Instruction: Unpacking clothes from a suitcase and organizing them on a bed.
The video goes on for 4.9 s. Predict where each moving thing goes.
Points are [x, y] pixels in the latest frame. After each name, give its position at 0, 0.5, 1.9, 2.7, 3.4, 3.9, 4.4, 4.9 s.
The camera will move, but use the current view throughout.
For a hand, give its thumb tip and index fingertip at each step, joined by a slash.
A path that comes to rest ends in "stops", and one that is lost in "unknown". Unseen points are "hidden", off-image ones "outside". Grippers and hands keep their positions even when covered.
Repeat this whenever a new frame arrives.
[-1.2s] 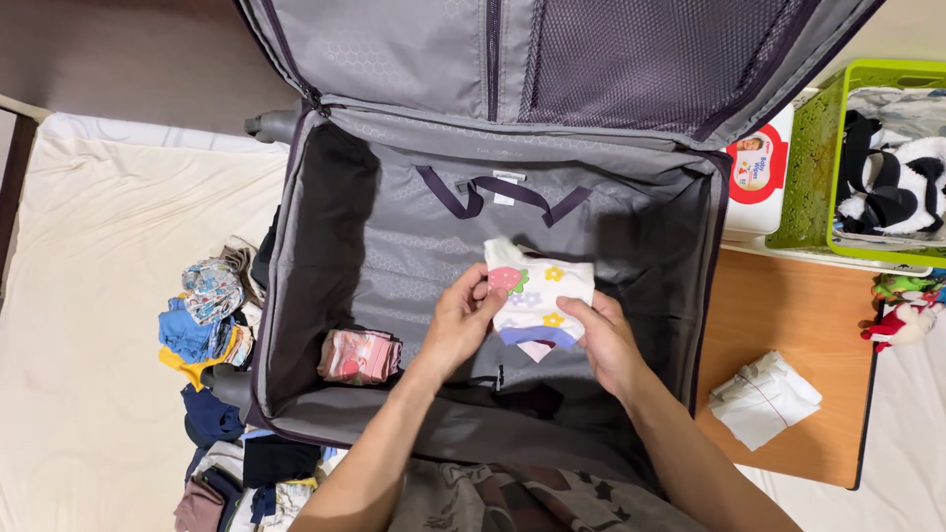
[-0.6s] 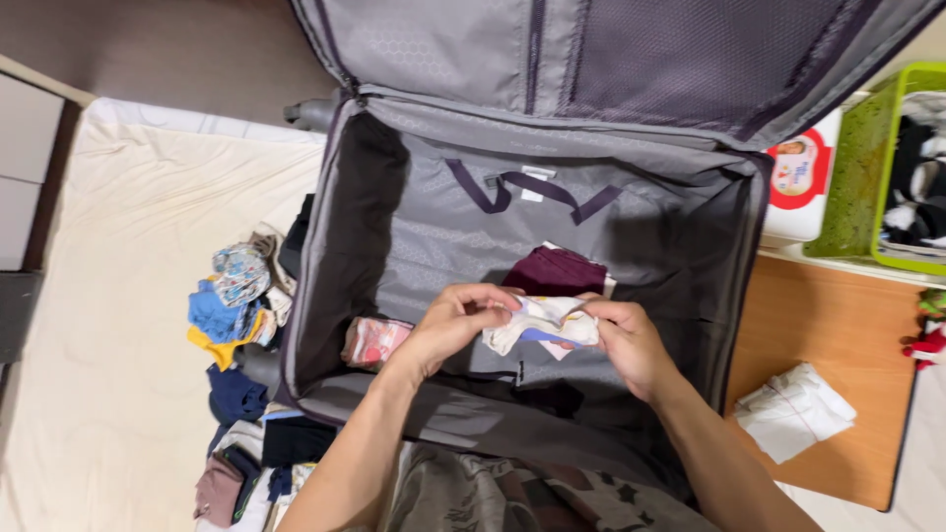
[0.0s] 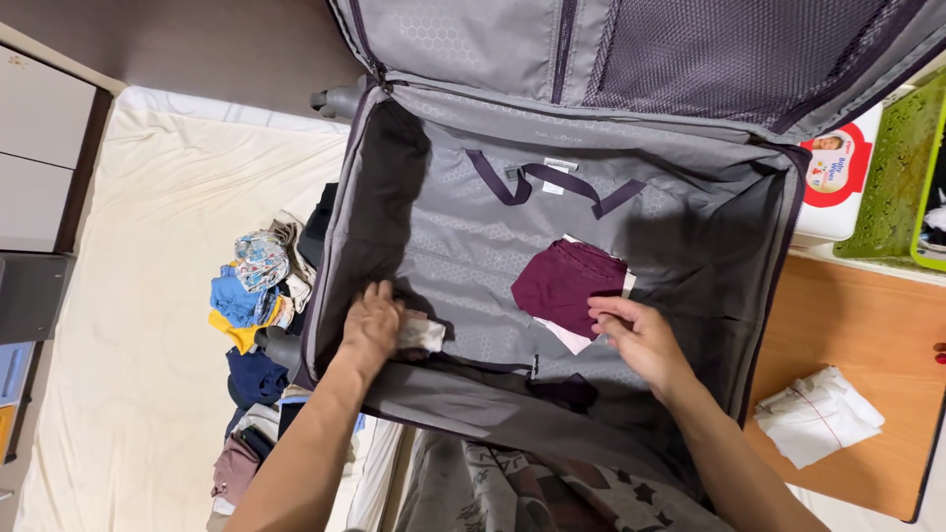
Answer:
folded maroon garment: [568, 285] [568, 285] [450, 268] [432, 256] stops
folded plain white garment: [628, 281] [628, 281] [628, 281] [628, 281] [650, 336] [665, 366] [666, 375] [648, 363]
pale pink garment: [568, 338] [568, 338] [568, 338] [568, 338] [568, 338] [595, 296] [598, 302] [488, 255]
left hand: [398, 319]/[393, 312] [413, 346]/[424, 319] [445, 259]/[450, 243] [535, 258]/[526, 225] [572, 300]/[582, 286] [592, 277]/[578, 255] [590, 280]/[584, 268] [488, 229]/[491, 223]
right hand: [601, 320]/[588, 304] [592, 327]/[602, 303] [612, 315]/[609, 301] [616, 317]/[622, 298] [617, 328]/[618, 307] [640, 371]/[635, 342] [638, 370]/[641, 343] [645, 355]/[644, 326]

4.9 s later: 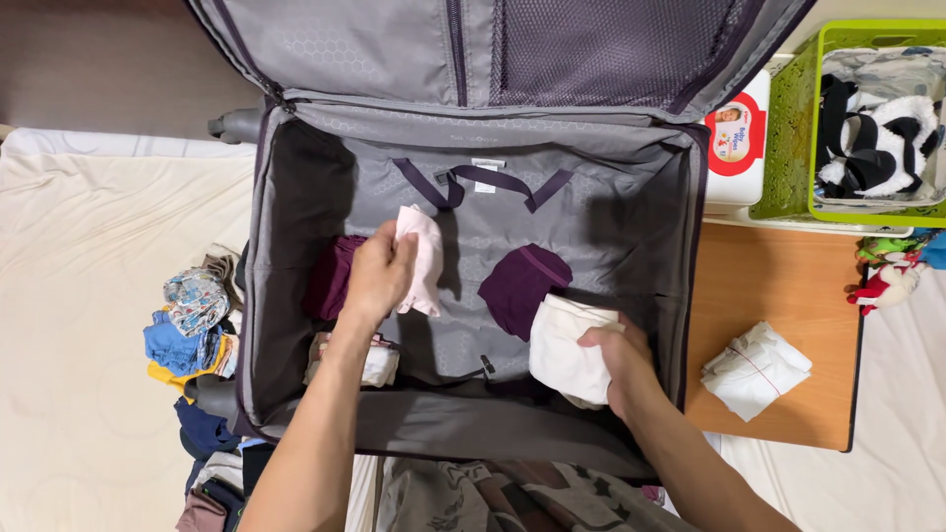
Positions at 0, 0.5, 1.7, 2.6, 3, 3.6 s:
folded plain white garment: [573, 349] [521, 288] [535, 323] stops
pale pink garment: [418, 262] [465, 251] [528, 286] [541, 281] [547, 281] [549, 280]
left hand: [416, 236]/[420, 229] [462, 267]/[454, 267] [506, 257]/[523, 244] [504, 281]/[496, 251] [505, 276]/[501, 243] [521, 261]/[539, 244]
right hand: [584, 340]/[583, 311] [548, 276]/[559, 266] [534, 258]/[527, 240] [591, 283]/[595, 273] [597, 267]/[593, 246] [600, 268]/[599, 245]

